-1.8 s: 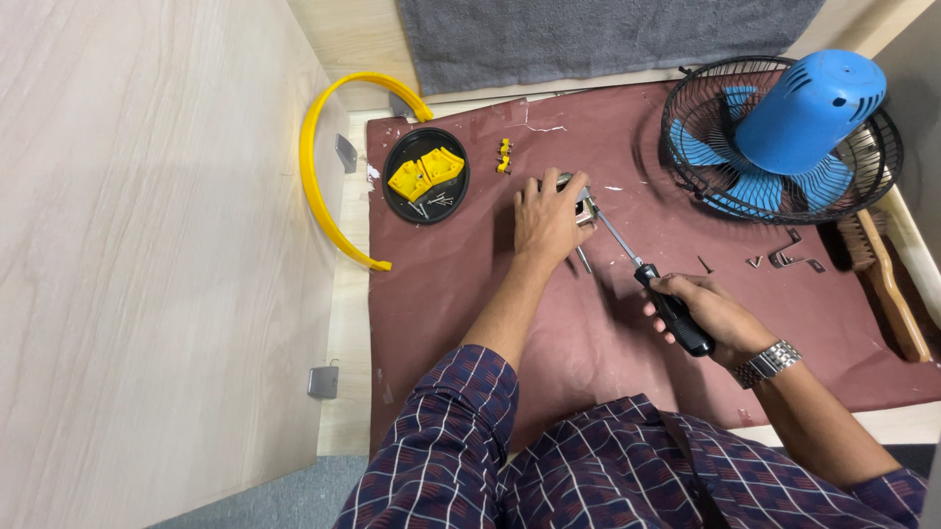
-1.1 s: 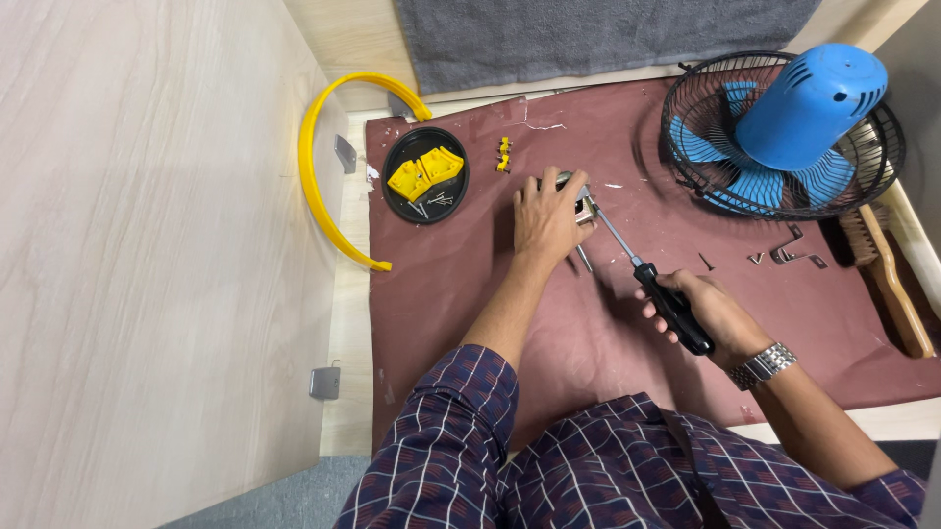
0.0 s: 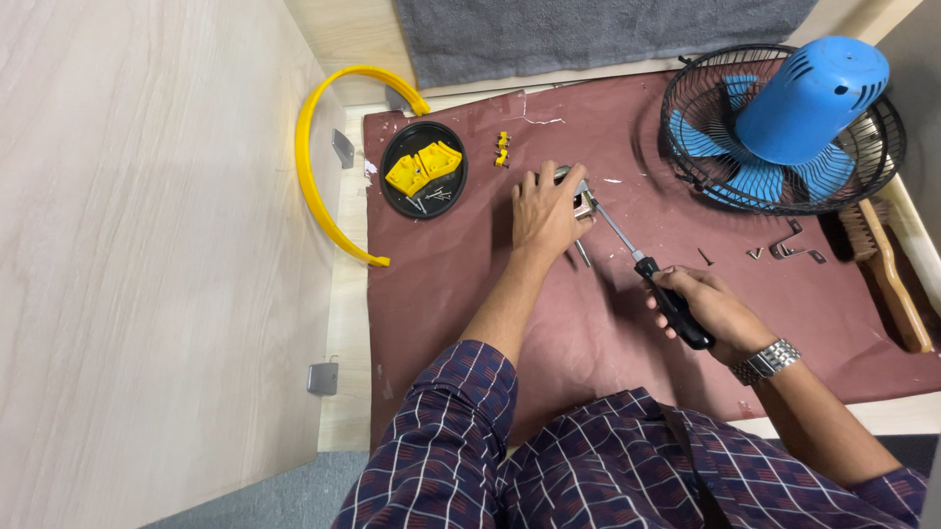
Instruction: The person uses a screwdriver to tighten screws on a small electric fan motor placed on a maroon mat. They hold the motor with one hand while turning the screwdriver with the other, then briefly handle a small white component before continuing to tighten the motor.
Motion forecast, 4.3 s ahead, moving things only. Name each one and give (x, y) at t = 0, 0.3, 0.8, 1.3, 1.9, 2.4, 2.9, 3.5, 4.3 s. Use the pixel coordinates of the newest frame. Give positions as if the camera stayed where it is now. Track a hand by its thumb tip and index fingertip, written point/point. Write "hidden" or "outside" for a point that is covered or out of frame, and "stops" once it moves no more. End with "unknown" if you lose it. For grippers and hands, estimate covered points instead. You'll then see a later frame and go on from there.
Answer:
right hand: (663, 273)/(650, 290) (664, 271)/(644, 294) (659, 274)/(639, 291) (662, 274)/(644, 295) (646, 283)/(648, 298) (652, 281)/(646, 294) (656, 277)/(646, 292) (662, 274)/(642, 294) (663, 271)/(641, 293)

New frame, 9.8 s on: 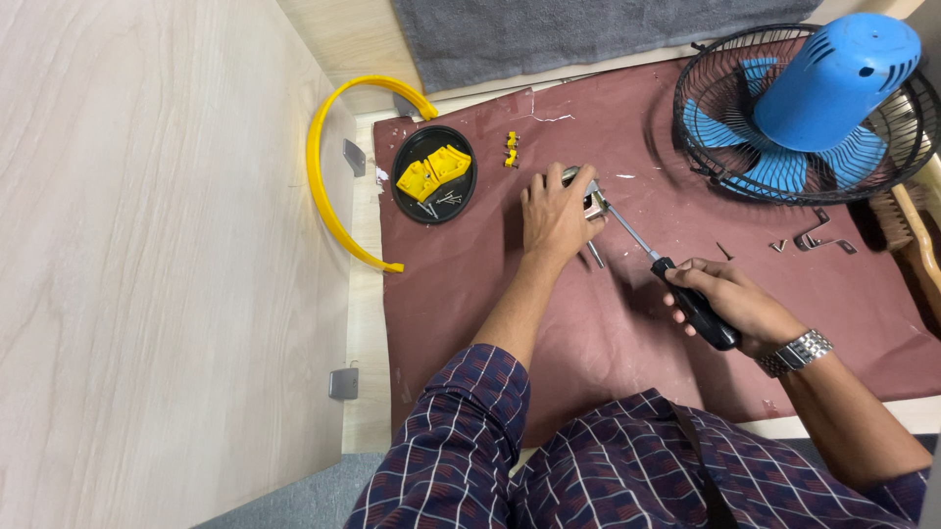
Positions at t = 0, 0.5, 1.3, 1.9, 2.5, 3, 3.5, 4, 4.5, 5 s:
left hand: (600, 223)/(590, 177) (598, 222)/(590, 176) (599, 222)/(591, 174) (599, 222)/(591, 173) (597, 223)/(589, 175) (598, 222)/(590, 174) (598, 221)/(588, 174) (597, 222)/(589, 175) (597, 222)/(589, 175) (587, 178)/(593, 177)

